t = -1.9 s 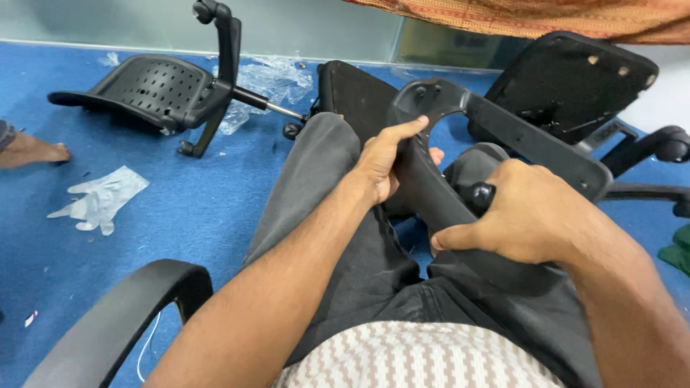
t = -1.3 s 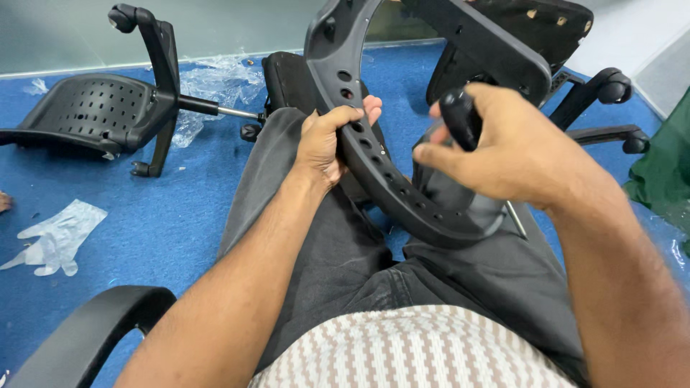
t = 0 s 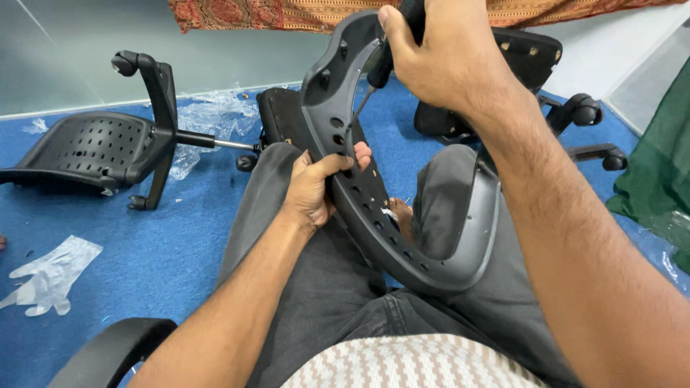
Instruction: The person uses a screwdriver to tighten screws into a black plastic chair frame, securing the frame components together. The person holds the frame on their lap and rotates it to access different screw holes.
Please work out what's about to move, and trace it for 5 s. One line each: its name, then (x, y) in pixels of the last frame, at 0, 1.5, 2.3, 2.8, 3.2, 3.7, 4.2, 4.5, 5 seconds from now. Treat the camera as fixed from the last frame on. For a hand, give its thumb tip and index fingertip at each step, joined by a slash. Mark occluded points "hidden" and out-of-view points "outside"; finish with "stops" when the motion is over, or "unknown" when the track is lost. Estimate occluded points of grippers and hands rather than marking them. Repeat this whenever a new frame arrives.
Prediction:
black-handled screwdriver: hidden hidden (378, 75) (383, 60) (387, 64) (375, 69) (380, 84) (392, 73) (380, 72)

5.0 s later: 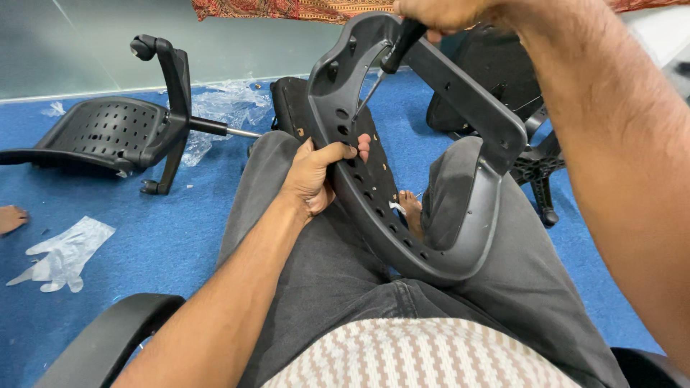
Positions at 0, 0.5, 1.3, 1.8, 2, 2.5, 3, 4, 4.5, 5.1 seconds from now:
black plastic chair frame: (353, 170) (351, 168) (353, 168) (351, 168) (352, 171) (345, 168) (349, 167) (334, 157) (331, 153) (356, 153)
black-handled screwdriver: (396, 56) (391, 53) (382, 47) (393, 54) (397, 59) (390, 58) (392, 52) (465, 64) (349, 132) (382, 150)
left hand: (352, 151)/(357, 132) (354, 150)/(357, 133) (356, 148)/(360, 134) (354, 150)/(356, 133) (354, 151)/(358, 132) (350, 147)/(352, 123) (353, 146)/(355, 122) (334, 135)/(328, 110) (325, 129)/(326, 107) (268, 100)/(337, 110)

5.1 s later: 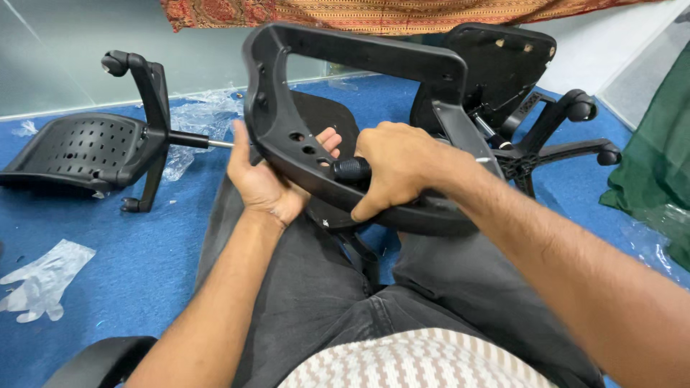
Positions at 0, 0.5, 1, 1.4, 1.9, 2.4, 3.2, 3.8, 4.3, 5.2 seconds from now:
black plastic chair frame: (329, 175) (393, 215) (386, 213) (364, 189) (379, 191) (380, 206) (408, 203) (386, 214) (401, 207) (382, 202)
black-handled screwdriver: (354, 170) (423, 204) (414, 151) (395, 90) (337, 83) (325, 109) (360, 121) (335, 139) (361, 144) (354, 160)
left hand: (236, 127)/(311, 131) (290, 147)/(299, 120) (277, 152)/(278, 123) (265, 148)/(252, 129) (283, 154)/(260, 116) (317, 182)/(287, 137) (331, 189)/(316, 155) (333, 196)/(318, 159) (334, 198)/(314, 163) (340, 199)/(316, 165)
right hand: (365, 215)/(381, 185) (439, 242)/(428, 209) (405, 176)/(402, 149) (370, 97)/(379, 75) (322, 73)/(343, 54) (306, 112)/(326, 84) (349, 123)/(366, 100) (354, 158)/(341, 126) (367, 115)/(378, 141) (374, 161)/(390, 170)

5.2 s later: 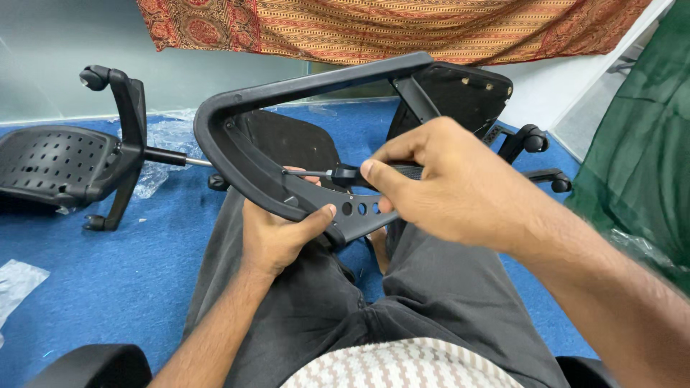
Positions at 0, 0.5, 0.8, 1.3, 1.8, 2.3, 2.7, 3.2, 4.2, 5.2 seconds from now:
black plastic chair frame: (370, 216) (354, 219) (319, 200) (300, 192) (341, 212) (316, 198) (328, 202) (290, 199) (379, 212) (412, 135)
black-handled screwdriver: (348, 175) (356, 149) (347, 160) (328, 177) (333, 165) (316, 179) (337, 160) (335, 163) (467, 124) (417, 208)
left hand: (331, 212)/(309, 180) (329, 212)/(305, 177) (332, 217)/(312, 181) (325, 210)/(309, 182) (325, 211)/(306, 180) (326, 211)/(309, 179) (330, 213)/(311, 181) (328, 211)/(311, 183) (319, 204)/(296, 174) (321, 162)/(298, 152)
right hand: (368, 176)/(381, 185) (342, 153)/(364, 141) (325, 160)/(356, 160) (328, 194)/(339, 160) (353, 183)/(351, 151) (330, 169)/(351, 141) (325, 178)/(337, 130) (302, 172)/(332, 132) (482, 89)/(498, 91) (403, 144)/(410, 167)

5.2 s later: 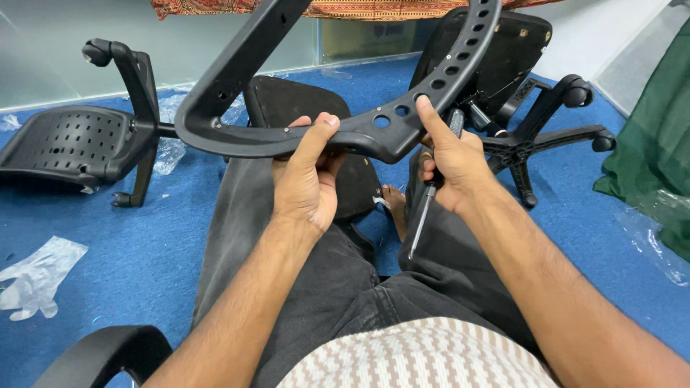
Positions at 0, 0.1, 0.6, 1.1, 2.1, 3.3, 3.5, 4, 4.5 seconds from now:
black plastic chair frame: (431, 92) (437, 90) (491, 62) (421, 72) (311, 76) (287, 66) (287, 64) (314, 65) (305, 59)
black-handled screwdriver: (437, 176) (433, 172) (504, 139) (460, 119) (345, 182) (329, 193) (335, 193) (331, 193) (336, 186)
left hand: (329, 126)/(305, 116) (332, 127)/(312, 115) (167, 141)/(278, 99) (287, 110)/(296, 126) (248, 122)/(246, 130) (237, 122)/(233, 137) (240, 122)/(233, 137) (263, 121)/(249, 128) (260, 124)/(244, 129)
right hand: (422, 103)/(429, 130) (427, 102)/(434, 121) (503, 63)/(497, 76) (436, 70)/(441, 81) (346, 193)/(356, 181) (343, 192)/(345, 204) (346, 184)/(345, 212) (335, 194)/(341, 192) (338, 175)/(352, 173)

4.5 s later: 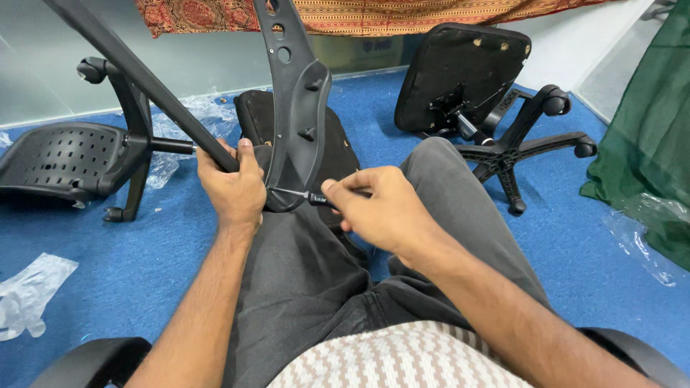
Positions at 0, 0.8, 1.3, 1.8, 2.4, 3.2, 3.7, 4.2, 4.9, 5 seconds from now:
black plastic chair frame: (289, 81) (279, 89) (262, 87) (275, 89) (274, 89) (273, 84) (279, 88) (269, 85) (309, 91) (316, 94)
black-handled screwdriver: (320, 198) (308, 205) (323, 207) (308, 203) (315, 195) (304, 202) (299, 193) (334, 182) (364, 118) (368, 113)
left hand: (248, 143)/(233, 148) (240, 148)/(221, 151) (228, 149)/(211, 159) (237, 148)/(217, 153) (239, 151)/(216, 155) (240, 153)/(214, 154) (242, 155)/(216, 150) (237, 157)/(212, 159) (275, 154)/(256, 157) (281, 153)/(262, 158)
right hand: (322, 188)/(335, 185) (316, 220)/(313, 201) (337, 194)/(325, 204) (312, 210)/(312, 198) (315, 201)/(326, 187) (316, 197)/(330, 219) (320, 206)/(309, 194) (342, 193)/(345, 188) (345, 140)/(350, 154) (341, 139)/(354, 147)

